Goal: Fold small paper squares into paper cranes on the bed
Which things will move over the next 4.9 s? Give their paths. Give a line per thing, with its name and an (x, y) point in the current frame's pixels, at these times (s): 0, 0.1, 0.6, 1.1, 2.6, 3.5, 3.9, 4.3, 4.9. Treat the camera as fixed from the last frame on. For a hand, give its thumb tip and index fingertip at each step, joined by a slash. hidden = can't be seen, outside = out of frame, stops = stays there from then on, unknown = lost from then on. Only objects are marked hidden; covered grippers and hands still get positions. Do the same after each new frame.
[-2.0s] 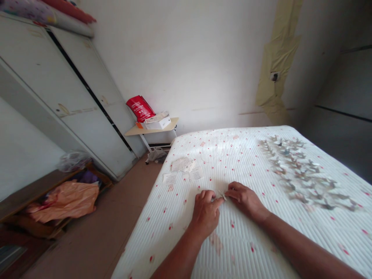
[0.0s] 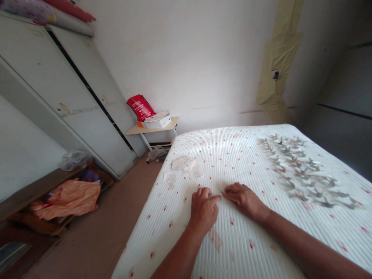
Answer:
left hand: (213, 204)/(222, 195) (213, 204)/(223, 195) (211, 204)/(222, 194) (210, 203)/(219, 192) (220, 199)/(218, 195) (218, 198)/(218, 194) (219, 199)/(219, 196) (217, 196)/(217, 194) (217, 196)/(216, 194)
right hand: (228, 198)/(222, 198) (228, 198)/(222, 198) (233, 192)/(225, 192) (236, 192)/(227, 191) (256, 225)/(254, 234) (255, 223)/(253, 232) (255, 223)/(253, 233) (260, 228)/(251, 232) (257, 227)/(250, 231)

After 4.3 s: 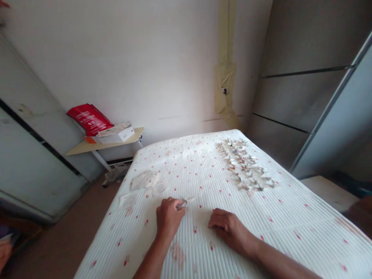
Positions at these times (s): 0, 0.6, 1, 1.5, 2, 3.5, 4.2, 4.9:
folded paper crane: (185, 203) (185, 202) (186, 203) (187, 204) (185, 205) (249, 144) stops
left hand: (182, 208)/(182, 205) (182, 207)/(182, 206) (182, 210)/(182, 205) (170, 218)/(172, 214) (171, 217)/(174, 216) unknown
right hand: (219, 227)/(212, 234) (217, 228)/(211, 233) (215, 217)/(210, 219) (194, 208)/(195, 203) (190, 201)/(193, 202) (250, 145)/(252, 147) (251, 146)/(252, 149) (250, 148)/(251, 151)

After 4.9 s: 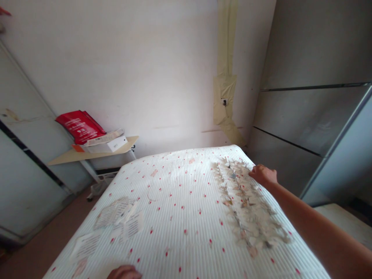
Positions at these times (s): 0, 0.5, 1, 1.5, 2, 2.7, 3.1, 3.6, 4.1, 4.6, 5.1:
printed paper square with dark picture: (133, 226) (133, 226) (133, 226) (133, 226) (133, 226) (133, 226) (130, 232) (129, 229) (129, 229) (128, 225) (124, 234)
right hand: (252, 173)/(254, 175) (259, 174)/(257, 174) (278, 165)/(277, 167) outside (153, 256)/(156, 239) (160, 253)/(157, 240) stops

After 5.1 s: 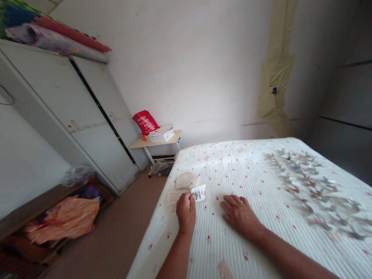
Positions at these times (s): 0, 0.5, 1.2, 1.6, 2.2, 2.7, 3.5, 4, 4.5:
printed paper square with dark picture: (198, 195) (200, 199) (206, 204) (219, 209) (219, 205) (223, 208) (224, 209) (226, 210) (229, 212)
left hand: (192, 196)/(193, 197) (194, 198)/(195, 203) (201, 200)/(201, 207) (214, 202)/(215, 212) (215, 199)/(214, 211) (218, 201)/(216, 214) (218, 209)/(218, 200) (214, 210)/(218, 204) (220, 221)/(227, 213)
right hand: (226, 214)/(221, 205) (224, 215)/(221, 206) (223, 213)/(222, 206) (223, 209)/(224, 207) (232, 201)/(225, 201) (233, 200)/(229, 195) (235, 207)/(232, 204) (239, 207)/(235, 205) (244, 205)/(238, 208)

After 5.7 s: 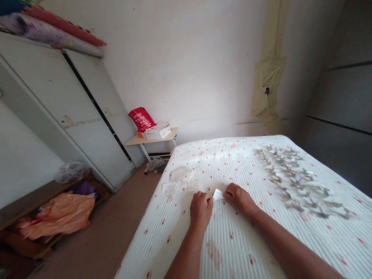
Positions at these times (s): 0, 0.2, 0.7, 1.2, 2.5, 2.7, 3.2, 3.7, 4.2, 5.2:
left hand: (210, 200)/(211, 202) (209, 199)/(209, 201) (209, 198)/(209, 198) (208, 198)/(209, 198) (213, 206)/(217, 201) (213, 207)/(216, 202) (211, 202)/(212, 202) stops
right hand: (226, 193)/(227, 199) (226, 192)/(227, 197) (227, 194)/(228, 197) (227, 194)/(228, 197) (228, 195)/(223, 196) (222, 198)/(220, 201) (220, 198)/(220, 198) (221, 198)/(220, 198) (228, 198)/(226, 199) (230, 191)/(226, 192)

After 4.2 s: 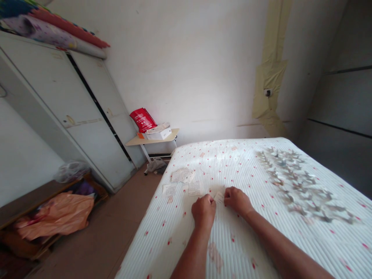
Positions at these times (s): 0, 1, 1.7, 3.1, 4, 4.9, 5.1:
right hand: (229, 200)/(227, 201) (231, 194)/(228, 194) (225, 199)/(223, 203) (226, 199)/(224, 203) (228, 201)/(223, 193) (230, 203)/(224, 200) (228, 202)/(223, 201)

